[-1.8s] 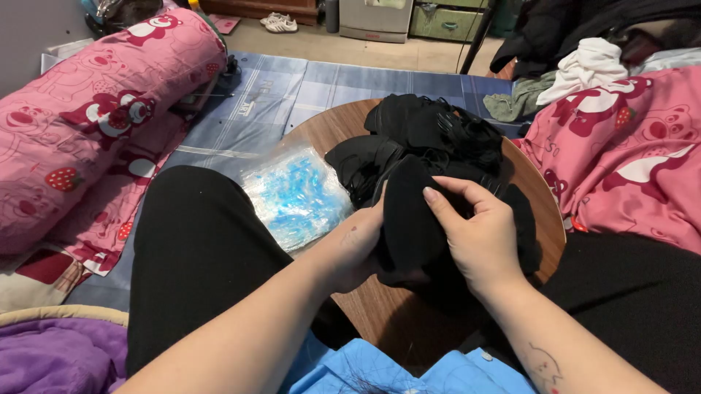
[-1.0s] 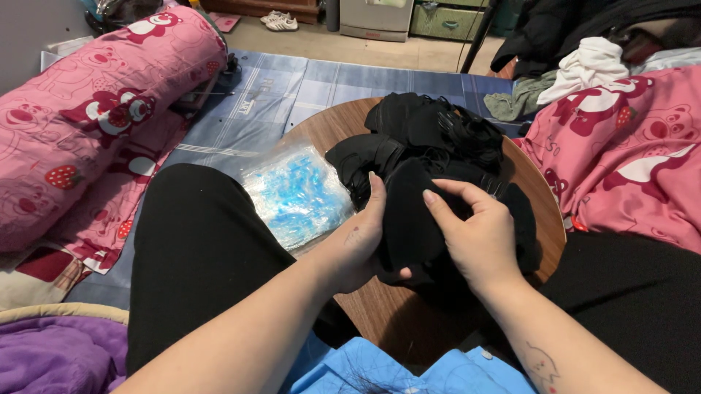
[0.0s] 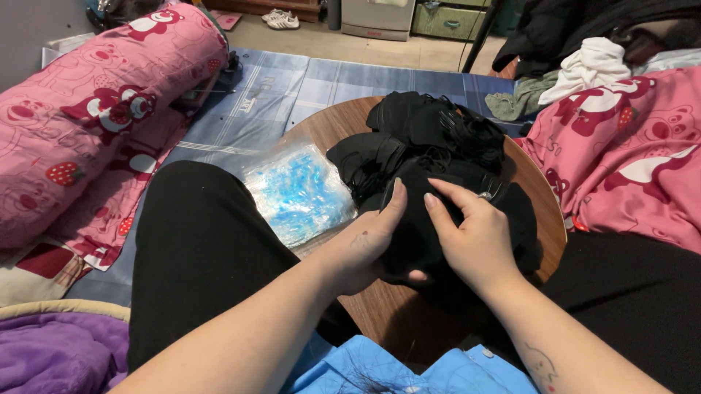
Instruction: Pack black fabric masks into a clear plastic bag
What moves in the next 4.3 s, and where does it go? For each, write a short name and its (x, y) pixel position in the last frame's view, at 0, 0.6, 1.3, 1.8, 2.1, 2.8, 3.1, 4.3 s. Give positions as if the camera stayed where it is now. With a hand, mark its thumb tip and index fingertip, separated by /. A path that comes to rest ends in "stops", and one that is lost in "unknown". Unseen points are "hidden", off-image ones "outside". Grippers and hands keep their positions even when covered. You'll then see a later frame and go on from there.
stack of black fabric masks: (412, 222) (416, 228) (414, 227) (415, 225) (404, 212) (359, 179) (339, 176) (345, 181)
left hand: (415, 176)/(423, 220) (436, 226)/(422, 244) (430, 219)/(419, 245) (423, 208)/(417, 242) (406, 180)/(404, 218) (339, 152)/(358, 189) (316, 159)/(330, 184) (322, 156)/(333, 181)
right hand: (430, 196)/(429, 178) (433, 183)/(426, 146) (427, 203)/(425, 173) (433, 206)/(433, 165) (412, 215)/(424, 184) (419, 229)/(430, 194) (409, 262)/(422, 205) (412, 241)/(426, 196)

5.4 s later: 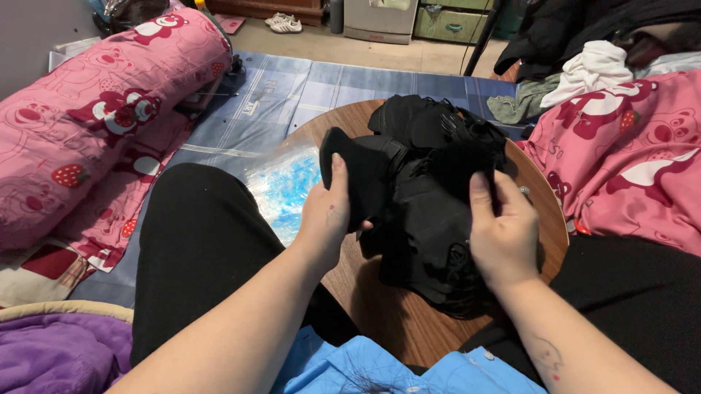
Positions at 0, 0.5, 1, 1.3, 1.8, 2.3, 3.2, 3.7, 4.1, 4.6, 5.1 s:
stack of black fabric masks: (357, 181) (389, 191) (409, 219) (410, 221) (410, 220) (410, 234) (411, 216) (410, 209) (407, 207) (389, 187) (387, 187)
black fabric mask: (460, 175) (422, 207) (417, 217) hidden hidden hidden hidden hidden hidden hidden hidden
left hand: (337, 153)/(349, 181) (395, 172)/(405, 207) (384, 172)/(419, 211) (409, 200)/(414, 225) (433, 218)/(422, 239) (425, 244)/(415, 248) (419, 216)/(411, 230) (412, 207)/(404, 215) (409, 202)/(401, 216) (372, 170)/(373, 198) (362, 167)/(366, 193)
right hand: (480, 177)/(472, 169) (427, 193)/(437, 182) (425, 200)/(434, 182) (430, 196)/(431, 178) (429, 200)/(424, 180) (414, 204)/(405, 208) (423, 207)/(430, 179) (423, 212)/(428, 184) (425, 210)/(433, 181) (435, 202)/(446, 182) (434, 201)/(440, 191)

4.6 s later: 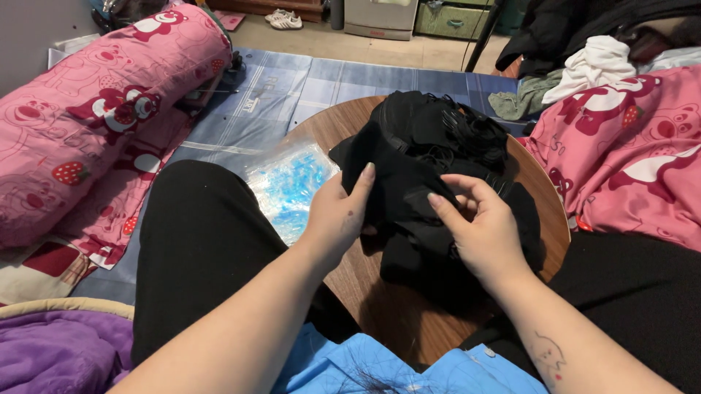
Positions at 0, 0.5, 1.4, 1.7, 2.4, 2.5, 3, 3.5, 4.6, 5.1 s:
stack of black fabric masks: (389, 184) (388, 183) (339, 169) (341, 168) (366, 178) (378, 187) (409, 213) (415, 214) (415, 218) (387, 184)
black fabric mask: hidden hidden (443, 212) (443, 212) (454, 174) (453, 177) (418, 210) (417, 213) hidden hidden
left hand: (372, 167)/(373, 195) (361, 164)/(366, 190) (324, 162)/(332, 177) (327, 163)/(335, 179) (360, 163)/(362, 180) (378, 170)/(379, 189) (386, 161)/(419, 202) (423, 195)/(416, 211) (430, 216)/(420, 239) (364, 160)/(368, 192)
right hand: (436, 199)/(446, 179) (435, 198)/(440, 187) (421, 225)/(428, 205) (423, 229)/(432, 209) (497, 161)/(488, 157) (488, 156)/(480, 155) (440, 182)/(440, 175) (438, 188)/(436, 180) (430, 187)/(416, 166) (427, 204)/(430, 193)

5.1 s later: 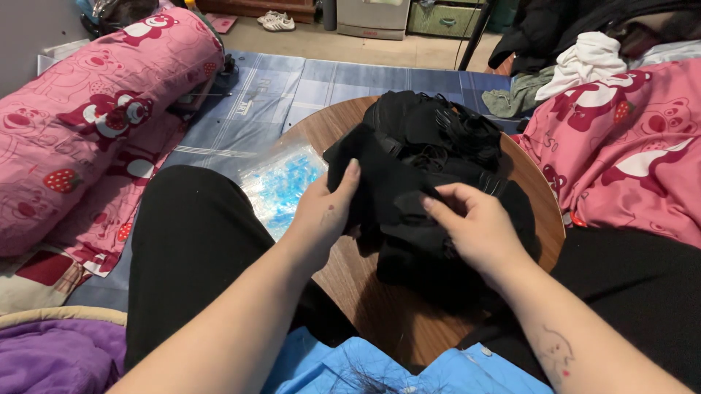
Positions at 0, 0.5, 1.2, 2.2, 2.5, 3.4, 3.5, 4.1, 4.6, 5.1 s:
stack of black fabric masks: (381, 184) (333, 165) (331, 167) (404, 206) (404, 206) (404, 210) (403, 210) (403, 220) (409, 212) (385, 185)
black fabric mask: hidden (428, 210) (425, 207) (411, 201) (411, 203) hidden hidden hidden hidden hidden
left hand: (357, 160)/(362, 192) (317, 148)/(326, 167) (319, 151)/(326, 170) (381, 160)/(414, 193) (377, 160)/(409, 194) (415, 194)/(412, 213) (417, 197)/(410, 217) (428, 228)/(414, 238) (417, 197)/(411, 224) (365, 165)/(368, 200)
right hand: (422, 203)/(424, 192) (402, 246)/(425, 195) (441, 210)/(440, 185) (427, 182)/(436, 166) (428, 183)/(434, 166) (418, 195)/(423, 175) (419, 189)/(424, 171) (405, 193)/(398, 171) (422, 199)/(432, 148) (428, 200)/(432, 188)

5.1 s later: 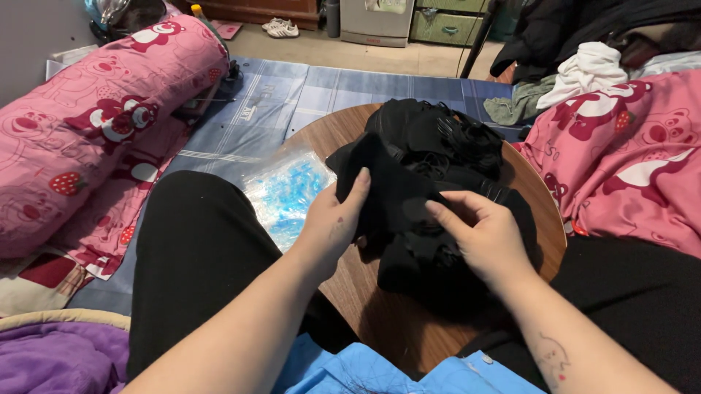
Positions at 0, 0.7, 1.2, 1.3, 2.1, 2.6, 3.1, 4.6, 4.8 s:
stack of black fabric masks: (388, 192) (340, 185) (341, 187) (341, 185) (361, 183) (376, 192) (404, 216) stops
black fabric mask: hidden (440, 216) (440, 216) (440, 216) (464, 189) (431, 192) (411, 213) hidden hidden
left hand: (368, 171)/(371, 205) (334, 169)/(338, 190) (337, 173)/(335, 195) (337, 174)/(336, 195) (357, 169)/(360, 186) (391, 188)/(389, 206) (386, 177)/(407, 214) (419, 207)/(408, 225) (421, 210)/(408, 227)
right hand: (430, 207)/(435, 194) (410, 251)/(433, 204) (419, 236)/(430, 204) (422, 236)/(428, 204) (473, 186)/(472, 184) (444, 189)/(455, 178) (428, 199)/(435, 177) (424, 202)/(424, 182) (426, 200)/(425, 181)

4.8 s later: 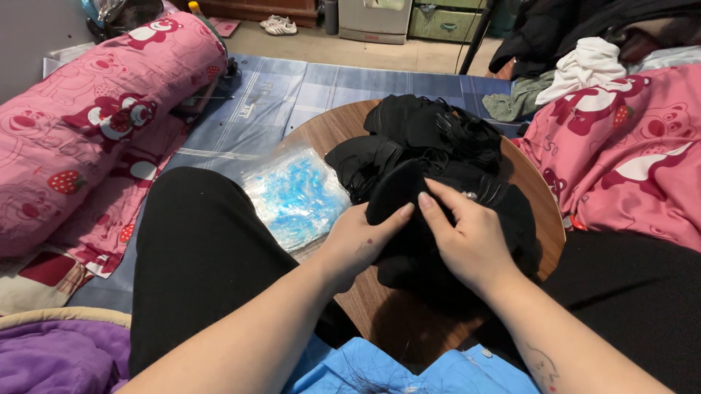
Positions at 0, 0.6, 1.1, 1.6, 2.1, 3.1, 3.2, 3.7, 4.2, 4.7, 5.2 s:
stack of black fabric masks: (403, 210) (403, 218) (405, 210) (399, 202) (434, 224) (438, 233) (440, 233) (440, 234) (435, 235) (444, 229) (455, 218)
clear plastic bag: hidden hidden hidden hidden (294, 196) (295, 191) (296, 190) (296, 189) (335, 171) (411, 178) (428, 160)
left hand: (419, 205)/(406, 223) (416, 221)/(409, 231) (399, 187)/(392, 214) (389, 179)/(387, 211) (395, 196)/(389, 223) (317, 229)/(299, 227) (316, 231)/(298, 231) (303, 232)/(300, 231) (356, 189)/(349, 190) (418, 243)/(411, 236) (406, 197)/(411, 226)
right hand: (424, 196)/(423, 177) (410, 194)/(403, 172) (417, 223)/(421, 198) (447, 196)/(449, 175) (437, 189)/(437, 205) (444, 197)/(442, 208) (445, 196)/(443, 207) (443, 197)/(441, 205) (437, 197)/(426, 202) (453, 193)/(440, 203) (475, 179)/(459, 186)

